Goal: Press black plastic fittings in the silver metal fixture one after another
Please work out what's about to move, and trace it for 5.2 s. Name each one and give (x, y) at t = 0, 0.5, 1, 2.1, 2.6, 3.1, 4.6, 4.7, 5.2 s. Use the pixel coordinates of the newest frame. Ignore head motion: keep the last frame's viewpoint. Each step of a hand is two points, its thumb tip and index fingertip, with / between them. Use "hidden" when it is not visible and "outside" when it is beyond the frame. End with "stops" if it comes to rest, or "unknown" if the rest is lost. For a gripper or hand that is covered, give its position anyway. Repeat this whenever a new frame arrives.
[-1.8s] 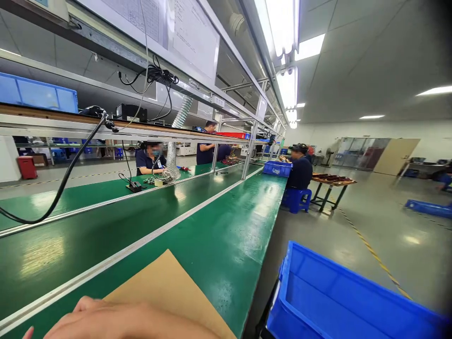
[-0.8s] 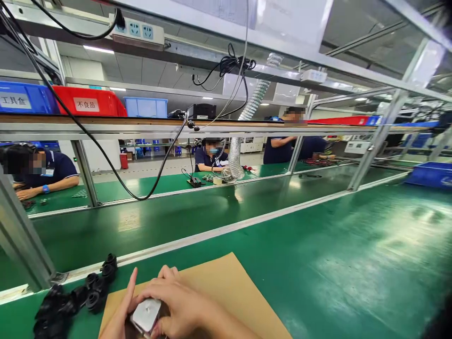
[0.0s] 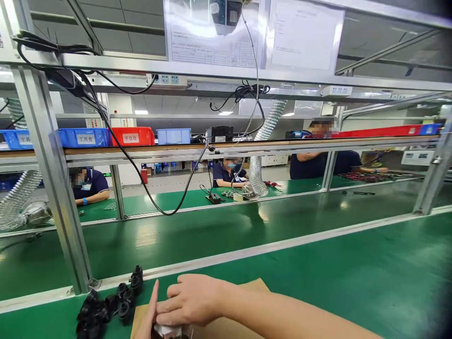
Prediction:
small silver metal press block: (169, 328) (171, 326) (173, 307) (209, 302) hidden hidden (209, 304) (211, 303) (201, 295)
black plastic fitting: (137, 279) (137, 279) (137, 279) (139, 284) (187, 305) (183, 321) stops
left hand: (177, 337)/(160, 276) outside/(165, 286) outside/(157, 286) (154, 334)/(164, 308) outside/(169, 303) (170, 337)/(168, 302) outside/(169, 302) outside/(170, 303) outside/(169, 304)
right hand: (178, 323)/(164, 322) (179, 336)/(174, 319) (180, 331)/(171, 302) (144, 280)/(146, 278) (191, 291)/(192, 299) (187, 311)/(187, 315) (218, 318)/(200, 293) (217, 325)/(201, 288) (201, 317)/(194, 289)

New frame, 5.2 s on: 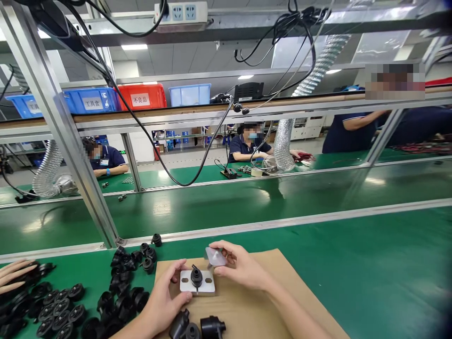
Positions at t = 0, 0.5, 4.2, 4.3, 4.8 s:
small silver metal press block: (216, 257) (197, 274) (198, 271) stops
left hand: (186, 294)/(185, 261) (188, 294)/(188, 262) (194, 285)/(186, 255) (191, 283)/(184, 254) (191, 284)/(182, 249)
right hand: (216, 274)/(208, 251) (205, 289)/(187, 267) (193, 283)/(194, 249) (193, 283)/(196, 256) (195, 289)/(191, 265)

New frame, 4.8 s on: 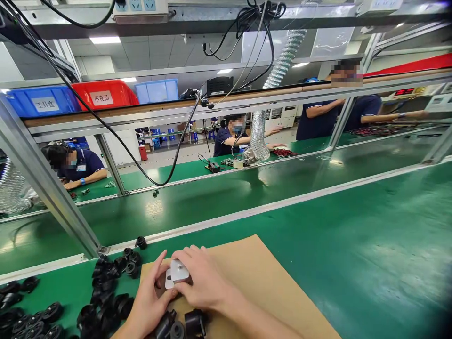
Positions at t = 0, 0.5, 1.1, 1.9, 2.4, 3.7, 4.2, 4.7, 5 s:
small silver metal press block: (179, 270) (177, 278) (173, 280) (172, 276) (166, 281) hidden (196, 271) stops
slotted silver metal fixture base: (178, 281) (180, 286) (180, 283) (177, 288) (185, 292) (173, 286) (175, 284) (178, 279) (174, 277)
black plastic fitting: hidden hidden hidden hidden hidden (160, 293) (160, 309) (160, 327) (160, 327)
black plastic fitting: (141, 243) (141, 243) (141, 243) (141, 243) (141, 243) (141, 243) (143, 248) (176, 254) (172, 265)
left hand: (176, 285)/(166, 251) (173, 293)/(168, 251) (171, 292)/(164, 250) (179, 298)/(168, 253) (175, 299)/(165, 251) (162, 291)/(168, 280) (173, 299)/(179, 285) (169, 294)/(169, 262) (167, 281)/(164, 258)
right hand: (178, 289)/(173, 266) (191, 297)/(168, 271) (185, 297)/(171, 270) (185, 293)/(180, 277) (181, 276)/(170, 281) (184, 254)/(177, 247) (142, 245)/(141, 245) (172, 243)/(180, 248) (167, 254)/(175, 256)

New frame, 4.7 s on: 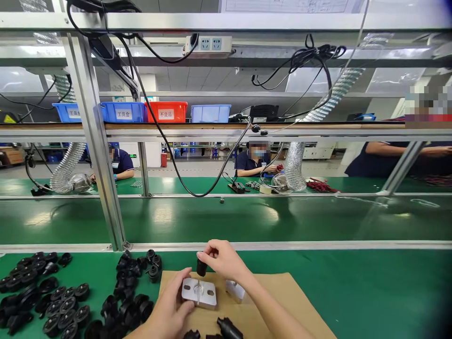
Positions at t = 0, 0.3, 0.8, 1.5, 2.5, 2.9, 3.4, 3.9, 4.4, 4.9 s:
small silver metal press block: (236, 289) (236, 289) (236, 289) (236, 289) (220, 264) (202, 272) (202, 279) (203, 282) stops
black plastic fitting: (202, 266) (197, 276) (196, 280) (196, 277) (197, 283) hidden hidden hidden hidden hidden
left hand: (189, 306)/(191, 272) (189, 291)/(187, 266) (189, 285)/(186, 265) (189, 284)/(187, 265) (190, 299)/(187, 269) (190, 297)/(189, 270) (193, 296)/(189, 269) (194, 296)/(182, 259) stops
right hand: (200, 253)/(206, 261) (193, 263)/(201, 268) (193, 269)/(201, 273) (200, 284)/(189, 265) (223, 283)/(215, 263) (202, 292)/(195, 273) (198, 303)/(183, 265) (199, 306)/(186, 267) (202, 308)/(188, 267) (201, 307)/(188, 264)

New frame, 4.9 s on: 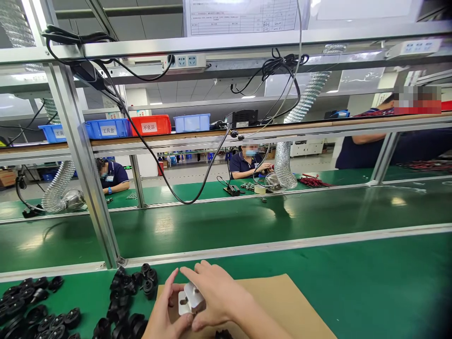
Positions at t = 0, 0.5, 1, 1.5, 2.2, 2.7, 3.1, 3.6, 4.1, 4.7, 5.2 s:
small silver metal press block: (194, 297) (193, 296) (191, 301) (189, 305) (190, 309) (190, 309) (190, 307) (189, 304) (189, 306) (228, 300) (224, 303)
slotted silver metal fixture base: (191, 304) (192, 306) (187, 309) (185, 306) (186, 311) (187, 309) (185, 309) (184, 309) (185, 313) (195, 310) (192, 311)
black plastic fitting: hidden hidden hidden hidden hidden hidden hidden hidden hidden (190, 300) (189, 337)
left hand: (192, 312)/(179, 270) (192, 314)/(177, 269) (190, 317)/(182, 266) (191, 305)/(184, 265) (189, 324)/(185, 267) (191, 305)/(185, 267) unknown
right hand: (197, 322)/(183, 276) (193, 313)/(188, 284) (195, 317)/(194, 294) (191, 307)/(193, 297) (203, 308)/(195, 297) (199, 308)/(188, 301) (202, 307)/(196, 302) (197, 319)/(194, 294) (192, 330)/(195, 301) (234, 315)/(225, 285) (214, 295)/(210, 272)

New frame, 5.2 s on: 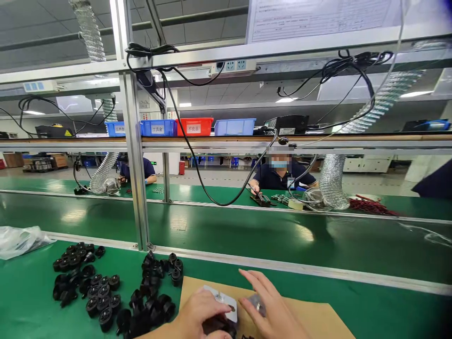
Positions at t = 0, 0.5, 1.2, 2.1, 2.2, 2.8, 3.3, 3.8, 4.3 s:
small silver metal press block: (256, 305) (263, 307) (263, 307) (263, 307) (263, 307) (263, 307) (249, 289) (244, 272) (227, 283)
slotted silver metal fixture base: (220, 303) (218, 305) (219, 301) (219, 297) (218, 298) (217, 296) (216, 292) (220, 297) (218, 298)
black plastic fitting: (216, 325) (223, 328) (232, 332) stops
black plastic fitting: (177, 276) (178, 274) (233, 267) (220, 284) (220, 284) (220, 286) (220, 286) (220, 286) hidden
left hand: outside/(235, 313) (219, 331)/(228, 326) (208, 309)/(209, 272) (209, 292)/(206, 269) (209, 291)/(206, 269) (208, 294)/(206, 270) (205, 299)/(208, 273) (208, 305)/(210, 275) (210, 307)/(211, 276)
right hand: (242, 296)/(237, 273) (179, 270)/(177, 269) (240, 260)/(232, 261) (225, 278)/(213, 278) (224, 282)/(212, 274) (249, 311)/(231, 276) (259, 310)/(250, 293) (246, 289)/(241, 281) (229, 303)/(219, 284)

